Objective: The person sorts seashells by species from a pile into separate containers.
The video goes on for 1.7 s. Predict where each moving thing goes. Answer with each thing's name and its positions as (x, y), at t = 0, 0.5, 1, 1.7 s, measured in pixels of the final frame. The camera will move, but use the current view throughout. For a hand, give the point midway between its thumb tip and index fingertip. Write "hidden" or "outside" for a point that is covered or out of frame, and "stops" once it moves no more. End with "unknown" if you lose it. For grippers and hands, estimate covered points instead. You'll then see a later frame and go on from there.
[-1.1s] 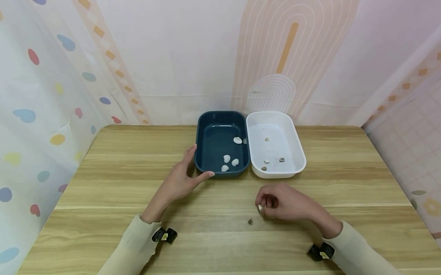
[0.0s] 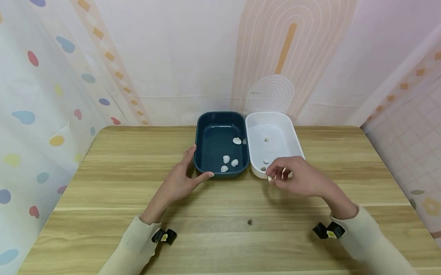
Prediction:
small white seashell: (269, 179) (274, 171) (272, 158) hidden
right hand: (260, 180) (262, 169) (262, 159) unknown

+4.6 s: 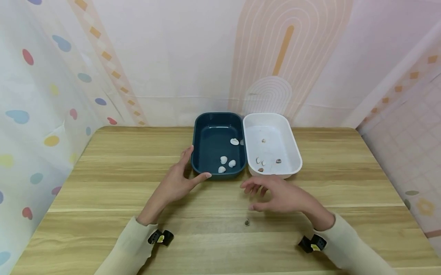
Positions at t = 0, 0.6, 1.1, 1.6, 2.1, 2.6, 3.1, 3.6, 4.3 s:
small gray-brown seashell: (247, 222) (247, 222) (247, 222) (246, 222) (246, 218) (247, 208) (252, 193) (262, 174) (267, 155)

